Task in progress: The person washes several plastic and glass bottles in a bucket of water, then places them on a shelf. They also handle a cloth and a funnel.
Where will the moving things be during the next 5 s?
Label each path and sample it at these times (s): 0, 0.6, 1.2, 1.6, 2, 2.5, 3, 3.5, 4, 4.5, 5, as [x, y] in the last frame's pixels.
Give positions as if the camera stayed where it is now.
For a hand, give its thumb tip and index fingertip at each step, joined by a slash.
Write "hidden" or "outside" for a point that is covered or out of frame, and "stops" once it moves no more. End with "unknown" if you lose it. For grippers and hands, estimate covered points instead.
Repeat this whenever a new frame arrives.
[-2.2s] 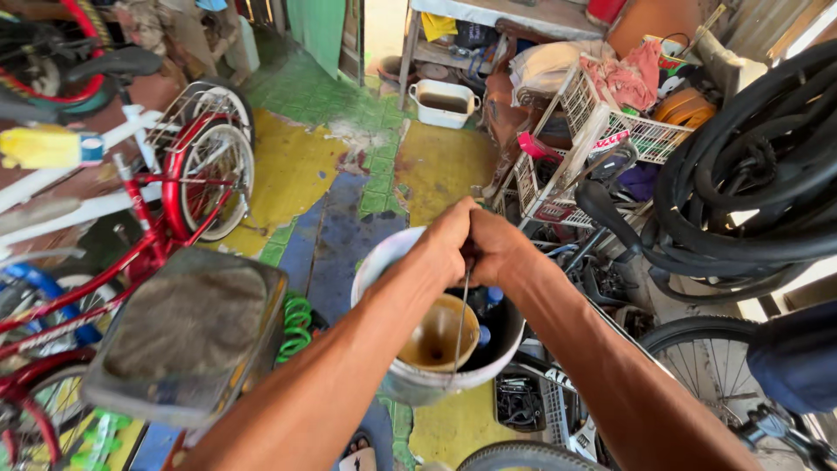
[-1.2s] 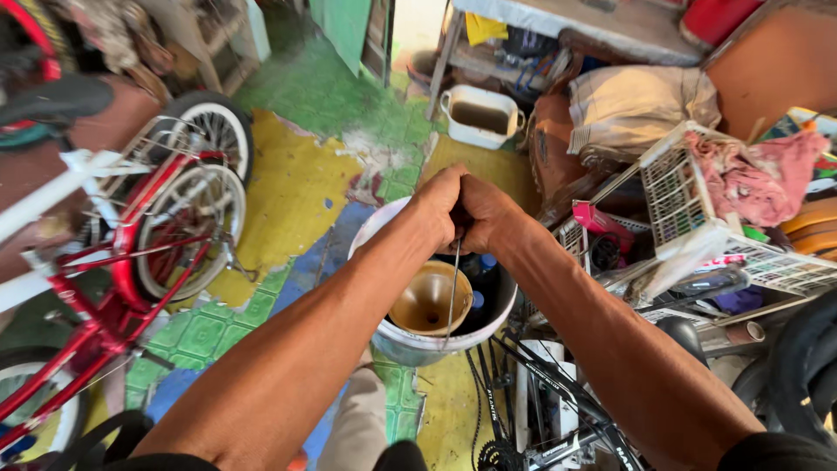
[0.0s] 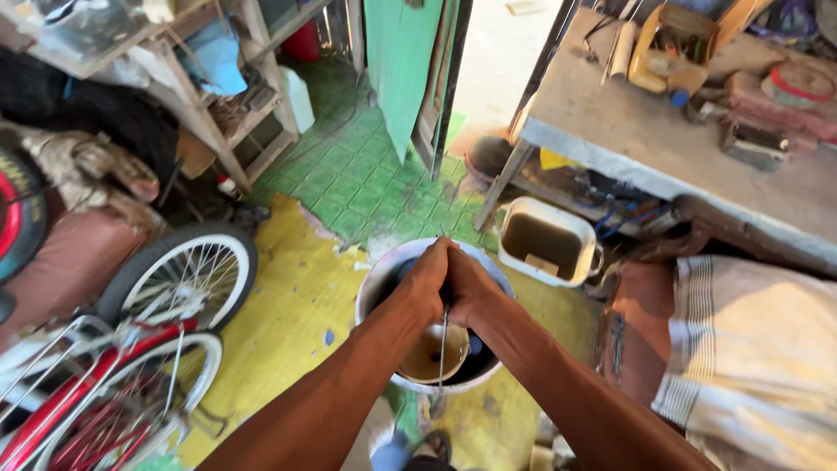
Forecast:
white bucket with bottles and funnel: [434, 315] [453, 173] [459, 108] [465, 68] [463, 57] [451, 50] [432, 53] [423, 31] outside outside outside
green and brown wooden door: [412, 79] [412, 79] [412, 79] [412, 79] outside outside outside stops
left hand: [453, 245]/[462, 257] [472, 128]/[480, 151] [474, 72]/[477, 92] outside/[471, 0] outside outside [452, 16]/[457, 38] outside/[452, 17] outside outside outside
right hand: [437, 243]/[422, 259] [470, 117]/[454, 131] [465, 72]/[464, 86] [464, 47]/[475, 52] [469, 41]/[477, 44] [454, 35]/[465, 36] [440, 25]/[436, 29] outside outside outside outside

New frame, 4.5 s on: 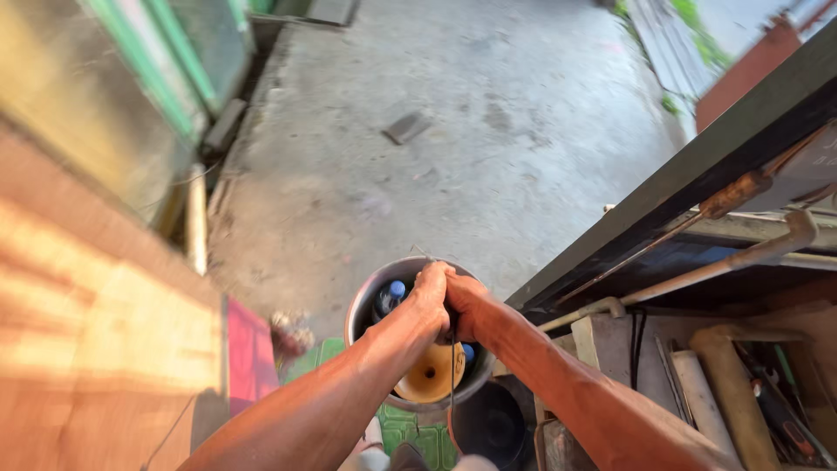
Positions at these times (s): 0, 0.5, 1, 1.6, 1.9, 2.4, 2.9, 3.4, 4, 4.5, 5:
white bucket with bottles and funnel: [420, 334] [443, 215] [480, 177] [512, 187] [517, 195] [513, 202] [507, 209] [511, 193] [520, 206] stops
left hand: [444, 268]/[452, 287] [470, 170]/[473, 191] [521, 156]/[516, 176] [549, 172]/[539, 189] [550, 184]/[541, 199] [546, 193]/[537, 204] [538, 200]/[530, 210] [540, 185]/[530, 195] [559, 154]/[544, 157] [632, 170]/[602, 187] [783, 340]/[727, 363]
right hand: [431, 277]/[426, 290] [455, 160]/[447, 168] [499, 133]/[494, 136] [533, 158]/[526, 162] [536, 170]/[531, 174] [530, 183]/[529, 185] [522, 195]/[521, 196] [530, 181]/[530, 181] [536, 169]/[531, 172] [630, 195]/[615, 205] [759, 368]/[753, 376]

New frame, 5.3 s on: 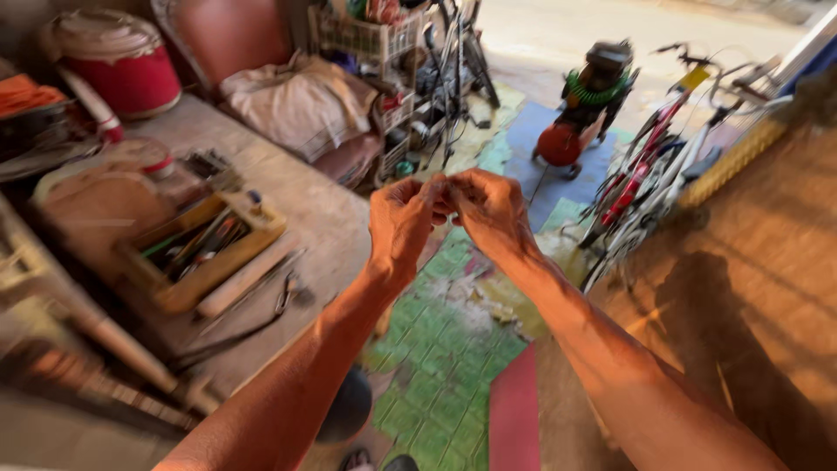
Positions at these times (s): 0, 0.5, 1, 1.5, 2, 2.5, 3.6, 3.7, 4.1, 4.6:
left hand: [441, 176]/[448, 195] [436, 114]/[429, 130] [423, 100]/[409, 115] [436, 66]/[428, 83] [458, 52]/[450, 66] [496, 28]/[489, 37] [498, 7]/[500, 8] [499, 4]/[500, 6] outside outside
right hand: [447, 184]/[445, 189] [459, 118]/[459, 127] [461, 105]/[461, 115] [453, 95]/[453, 105] [473, 70]/[471, 78] [510, 33]/[505, 38] [536, 13]/[540, 21] [540, 14]/[546, 21] outside outside

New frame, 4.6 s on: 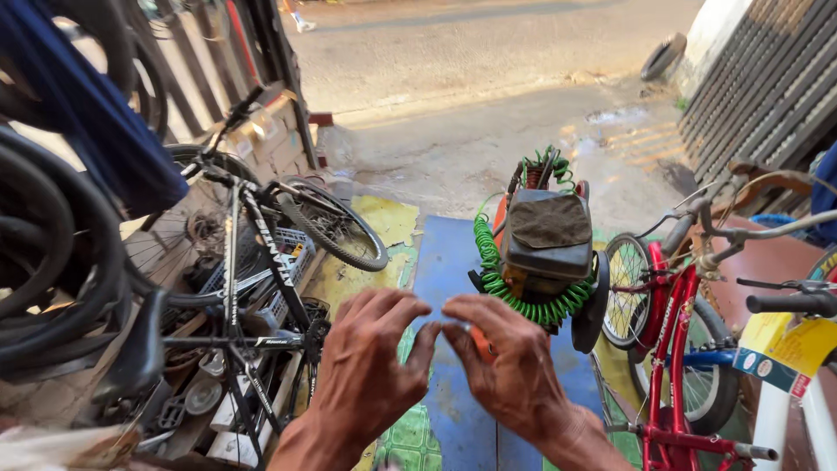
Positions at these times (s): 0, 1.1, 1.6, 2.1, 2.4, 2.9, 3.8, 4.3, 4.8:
left hand: [434, 334]/[425, 312] [427, 117]/[430, 121] [468, 63]/[465, 68] [499, 41]/[496, 47] [501, 33]/[499, 39] [479, 5]/[478, 12] outside outside outside
right hand: [448, 333]/[449, 310] [435, 119]/[427, 125] [470, 74]/[468, 76] [501, 49]/[499, 54] [506, 40]/[506, 46] [483, 13]/[487, 21] outside outside outside

